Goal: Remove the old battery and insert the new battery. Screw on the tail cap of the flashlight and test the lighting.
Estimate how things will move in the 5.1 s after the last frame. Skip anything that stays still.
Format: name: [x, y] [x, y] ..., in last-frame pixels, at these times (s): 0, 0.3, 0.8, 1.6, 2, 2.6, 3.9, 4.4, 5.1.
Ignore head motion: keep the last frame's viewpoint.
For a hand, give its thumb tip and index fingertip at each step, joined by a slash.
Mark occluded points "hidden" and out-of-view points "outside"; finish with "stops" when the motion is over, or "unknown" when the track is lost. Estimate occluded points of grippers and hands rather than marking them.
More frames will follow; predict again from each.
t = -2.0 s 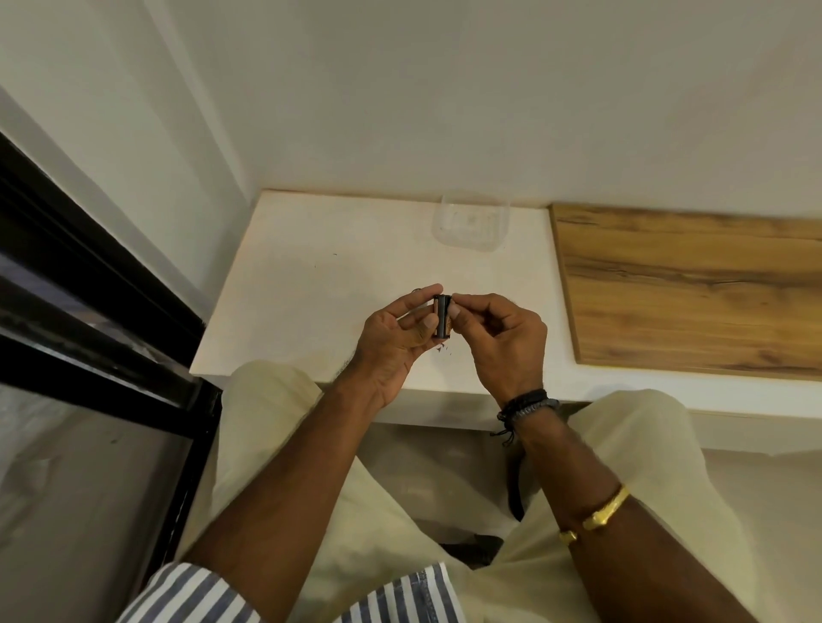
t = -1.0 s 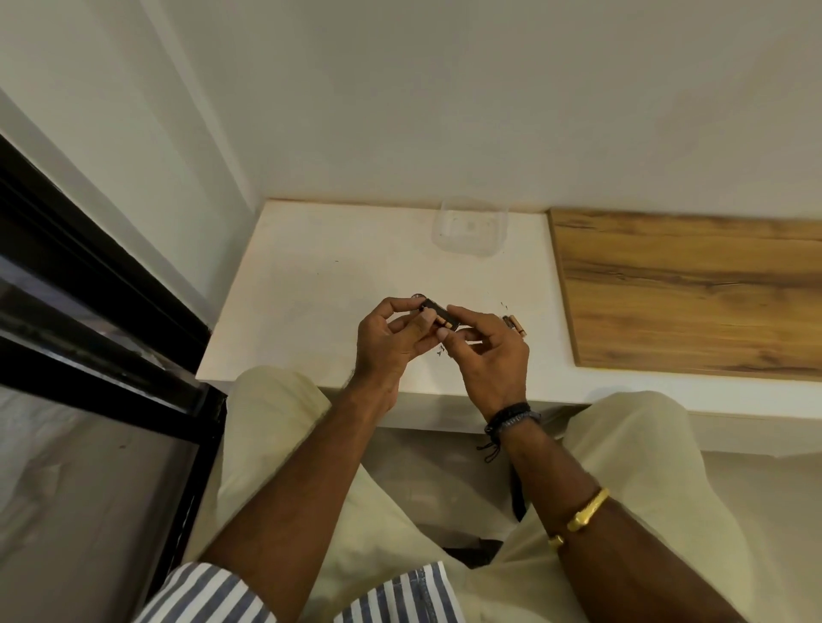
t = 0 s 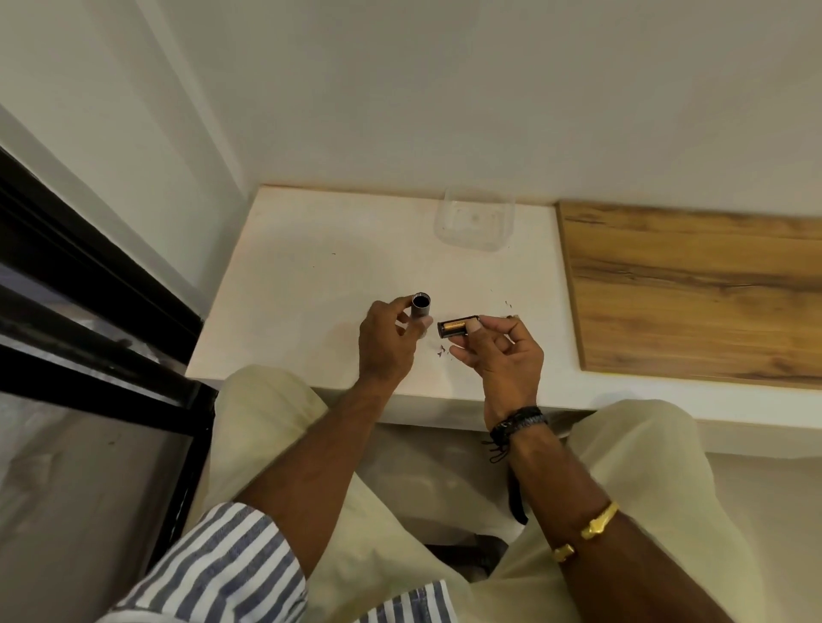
black battery holder with batteries: [457, 326] [469, 319] [473, 319] hidden hidden hidden hidden hidden hidden
gray metal flashlight: [420, 310] [425, 315] [440, 331] [444, 324] [447, 329] [448, 327] [449, 340] stops
flashlight tail cap: hidden hidden hidden [500, 332] [500, 330] [496, 324] [477, 338] stops
left hand: [427, 313]/[413, 297] [434, 322]/[428, 308] [445, 340]/[444, 316] [443, 333]/[440, 309] [445, 337]/[446, 316] [445, 336]/[442, 314] [448, 347]/[452, 324] [442, 351]/[450, 325] [450, 348]/[454, 323]
right hand: [473, 325]/[477, 322] [484, 318]/[492, 313] [483, 318]/[493, 311] [527, 319]/[525, 314] [499, 336]/[505, 316] [490, 329]/[501, 320] [473, 348]/[475, 324] [473, 328]/[473, 343] [476, 327]/[484, 352]

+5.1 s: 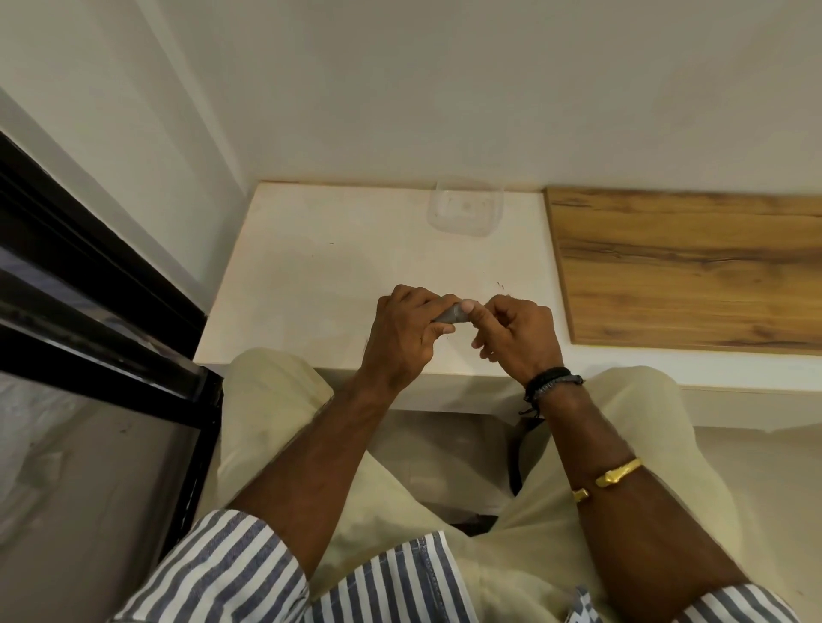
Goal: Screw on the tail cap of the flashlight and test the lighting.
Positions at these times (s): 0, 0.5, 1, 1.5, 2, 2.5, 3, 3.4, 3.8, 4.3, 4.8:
right hand: [466, 299]/[476, 325] [472, 301]/[472, 314] [466, 309]/[467, 311] [468, 315]/[469, 301] [462, 318]/[467, 292] [467, 300]/[470, 305] [471, 300]/[475, 323] [468, 318]/[466, 297] [468, 305]/[471, 303] [467, 315]/[467, 301] [462, 307]/[463, 298]

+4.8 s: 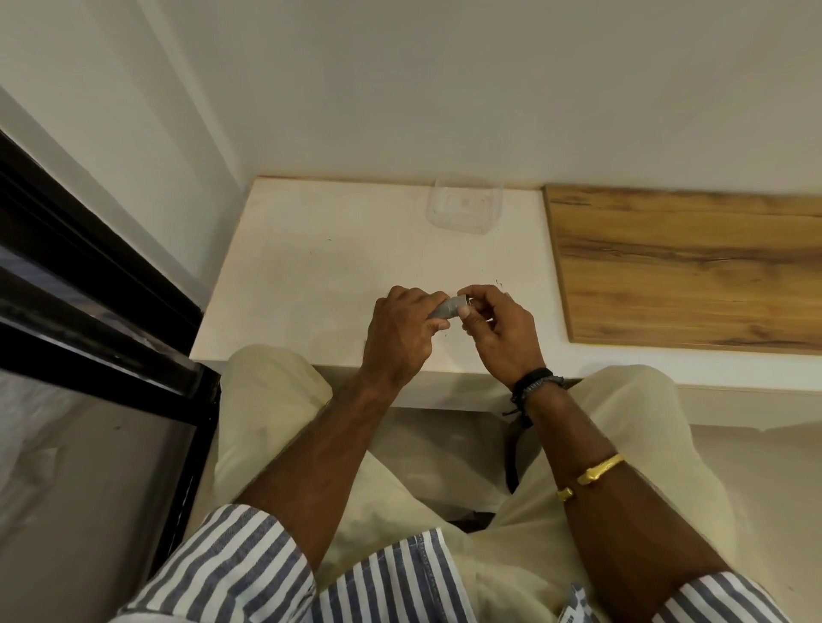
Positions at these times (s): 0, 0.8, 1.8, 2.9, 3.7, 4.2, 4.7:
gray metal flashlight: [444, 310] [497, 312] [507, 307] [501, 299] [498, 267] [505, 274] [504, 276]
left hand: [442, 319]/[439, 299] [371, 270]/[417, 277] [353, 260]/[395, 273] [346, 258]/[398, 270] [324, 260]/[368, 263] stops
right hand: [461, 304]/[463, 295] [531, 290]/[515, 292] [543, 295]/[528, 291] [515, 288]/[519, 277] [496, 263]/[508, 247] [507, 261]/[512, 255] [502, 269]/[504, 263]

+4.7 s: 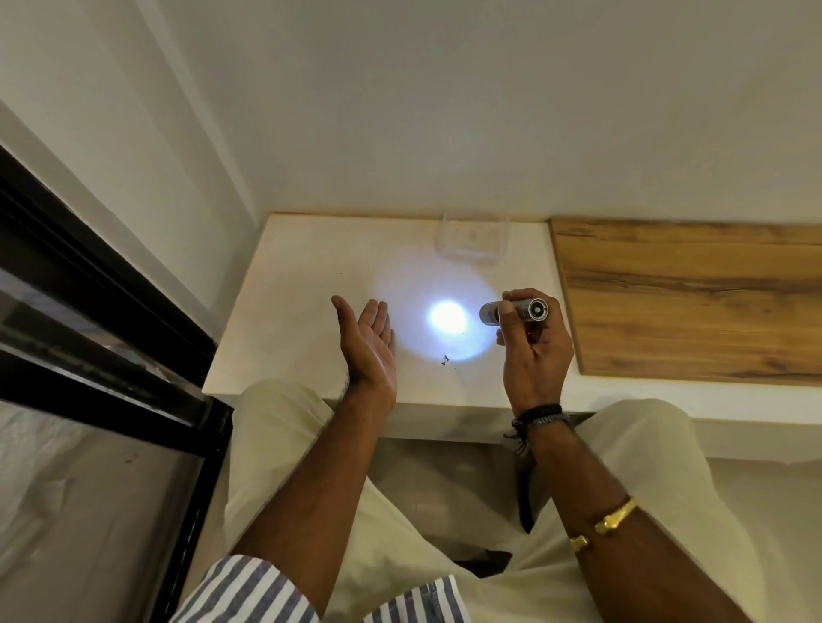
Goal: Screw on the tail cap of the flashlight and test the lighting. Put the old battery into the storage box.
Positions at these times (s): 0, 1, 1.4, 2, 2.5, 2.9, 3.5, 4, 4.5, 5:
gray metal flashlight: [512, 312] [488, 336] [473, 329] [433, 294] [396, 213] [388, 200] stops
left hand: [339, 299]/[378, 300] [361, 296]/[409, 299] [392, 295]/[411, 300] [423, 290]/[427, 273] [394, 202]/[389, 192] [386, 191]/[382, 181] [385, 196]/[385, 186] [375, 202]/[370, 196] [440, 254]/[436, 251] [496, 327]/[490, 310]
right hand: [510, 305]/[512, 299] [525, 331]/[501, 326] [486, 332]/[481, 315] [430, 299]/[435, 280] [393, 210]/[399, 197] [387, 198]/[390, 186] [387, 202]/[391, 191] [400, 204]/[405, 196] [470, 241]/[467, 238] [519, 327]/[527, 320]

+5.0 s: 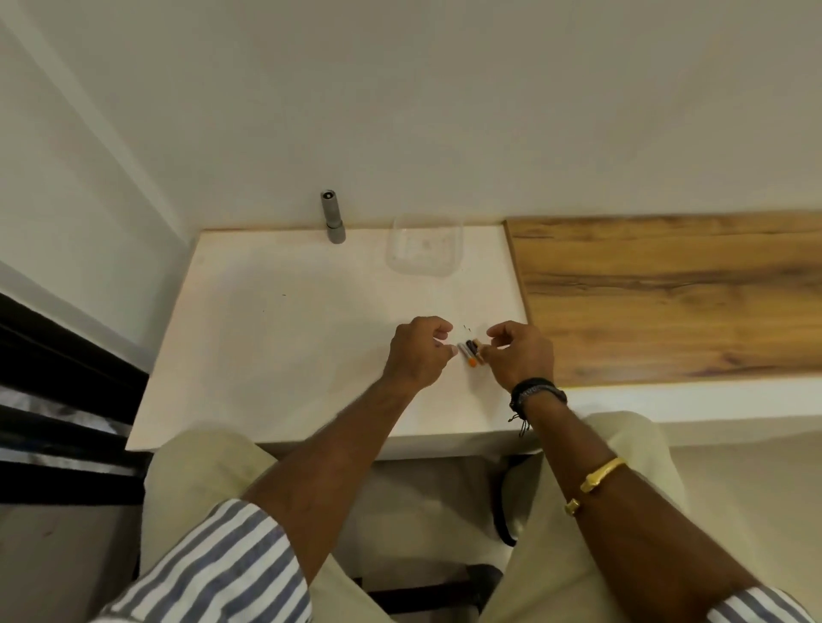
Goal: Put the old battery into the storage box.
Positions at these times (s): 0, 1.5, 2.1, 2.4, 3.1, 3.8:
pair of copper and black batteries: [475, 349] [463, 358] [435, 277] [425, 235] stops
white and orange battery: [467, 356] [440, 354] [396, 276] hidden hidden [424, 245]
left hand: [455, 347]/[447, 328] [447, 359]/[448, 354] [423, 274]/[418, 273] [404, 235]/[401, 232] [392, 245]/[391, 247] [394, 239]/[392, 244]
right hand: [479, 344]/[487, 335] [460, 359]/[456, 355] [432, 286]/[432, 289] [426, 243]/[426, 239] [458, 234]/[460, 222] [466, 249]/[465, 241]

